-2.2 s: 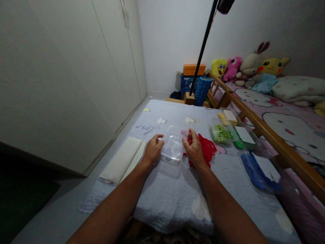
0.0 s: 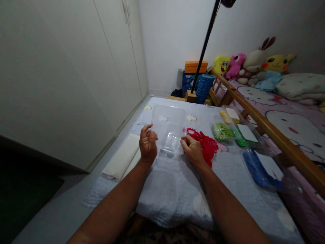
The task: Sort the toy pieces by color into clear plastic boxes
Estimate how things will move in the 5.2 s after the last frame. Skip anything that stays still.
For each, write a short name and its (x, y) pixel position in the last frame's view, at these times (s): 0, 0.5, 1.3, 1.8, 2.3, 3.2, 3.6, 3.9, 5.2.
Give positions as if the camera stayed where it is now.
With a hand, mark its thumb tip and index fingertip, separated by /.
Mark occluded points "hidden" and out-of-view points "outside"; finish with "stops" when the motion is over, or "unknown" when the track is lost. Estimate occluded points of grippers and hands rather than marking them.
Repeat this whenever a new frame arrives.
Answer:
clear plastic lid: (167, 125) (144, 123) (151, 132) hidden hidden hidden hidden hidden hidden
small red toy piece: hidden hidden hidden hidden hidden (179, 149) (169, 152) stops
small red toy piece: hidden hidden hidden hidden hidden hidden hidden (195, 137) (171, 149)
left hand: (152, 131)/(152, 126) (138, 128)/(136, 122) (152, 132)/(150, 127) (164, 133)/(161, 128) (164, 137)/(164, 131) stops
right hand: (182, 141)/(180, 142) (183, 140)/(182, 137) (185, 140)/(183, 138) (193, 134)/(190, 132) (199, 143)/(197, 140) (179, 149)/(177, 147) (191, 139)/(187, 137) (197, 140)/(193, 136) (187, 143)/(182, 141)

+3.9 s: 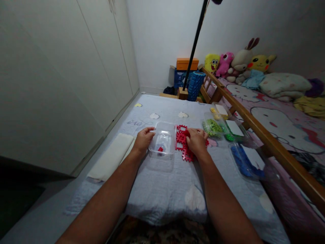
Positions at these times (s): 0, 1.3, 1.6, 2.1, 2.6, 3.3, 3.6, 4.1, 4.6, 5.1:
small red toy piece: (187, 134) (162, 147) stops
red square frame piece: hidden hidden (180, 138) (180, 139) (181, 136) (165, 138) stops
solid red square piece: hidden hidden hidden hidden hidden hidden hidden (180, 138) (180, 137) (169, 131)
right hand: (188, 137)/(185, 133) (179, 140)/(174, 139) (181, 139)/(180, 133) (178, 143)/(179, 136) (183, 139)/(183, 134) (166, 137)/(166, 135) (184, 131)/(182, 129) (184, 138)/(177, 136) (185, 138)/(180, 137) (173, 137)/(170, 134)

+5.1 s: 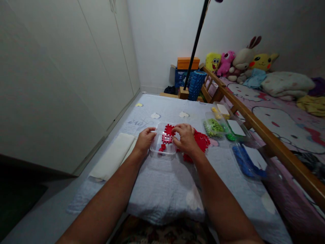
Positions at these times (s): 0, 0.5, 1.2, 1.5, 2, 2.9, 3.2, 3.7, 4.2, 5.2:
solid red square piece: (170, 130) (169, 137) (168, 138) (169, 137) (166, 138) (166, 138) (166, 138) hidden hidden hidden
red square frame piece: hidden hidden hidden hidden hidden (181, 142) (183, 130) (166, 136) stops
right hand: (174, 137)/(171, 133) (171, 138)/(169, 136) (171, 138)/(170, 140) (176, 135)/(172, 136) (168, 140)/(168, 143) (182, 146)/(183, 138) (180, 135)/(183, 126) (168, 137)/(168, 134) (189, 127)/(188, 124) (187, 129)/(185, 130)

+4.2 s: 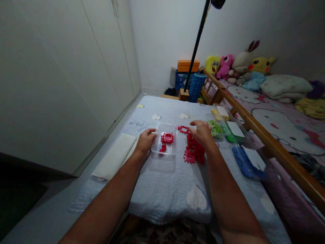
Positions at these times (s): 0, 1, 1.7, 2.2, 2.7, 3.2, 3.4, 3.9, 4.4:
red square frame piece: (183, 129) (186, 128) (167, 136) stops
small red toy piece: hidden (178, 128) (178, 128) (178, 128) (180, 128) (176, 136) (175, 140) (170, 151) (170, 151)
right hand: (189, 128)/(188, 125) (188, 131)/(186, 131) (170, 138)/(168, 138) (183, 126)/(180, 125) (182, 129)/(178, 128) (172, 142)/(169, 138) (170, 144)/(170, 141) (194, 144)/(193, 145) (193, 147)/(191, 145)

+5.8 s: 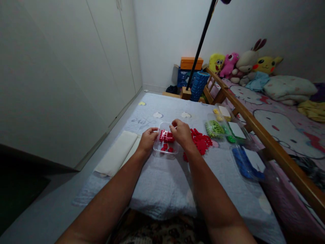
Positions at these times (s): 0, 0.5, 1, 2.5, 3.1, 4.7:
red perforated square piece: hidden (189, 154) (188, 149) (168, 136) (168, 136) hidden
red square toy piece: hidden hidden hidden hidden (195, 137) (169, 136)
right hand: (171, 126)/(171, 126) (191, 154)/(189, 151) (186, 154)/(187, 146) unknown

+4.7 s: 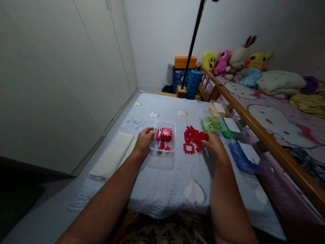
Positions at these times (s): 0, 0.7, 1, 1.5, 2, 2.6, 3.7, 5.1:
small red toy piece: hidden hidden hidden (186, 139) (171, 141) (166, 145) hidden hidden
small red toy piece: hidden hidden hidden hidden hidden (196, 138) (164, 138) hidden
right hand: (202, 141)/(202, 138) (190, 144)/(188, 142) (190, 143)/(187, 140) (186, 139)/(185, 139) (171, 142)/(168, 141) (193, 140)/(195, 136) (165, 138)/(161, 139) (184, 139)/(182, 140)

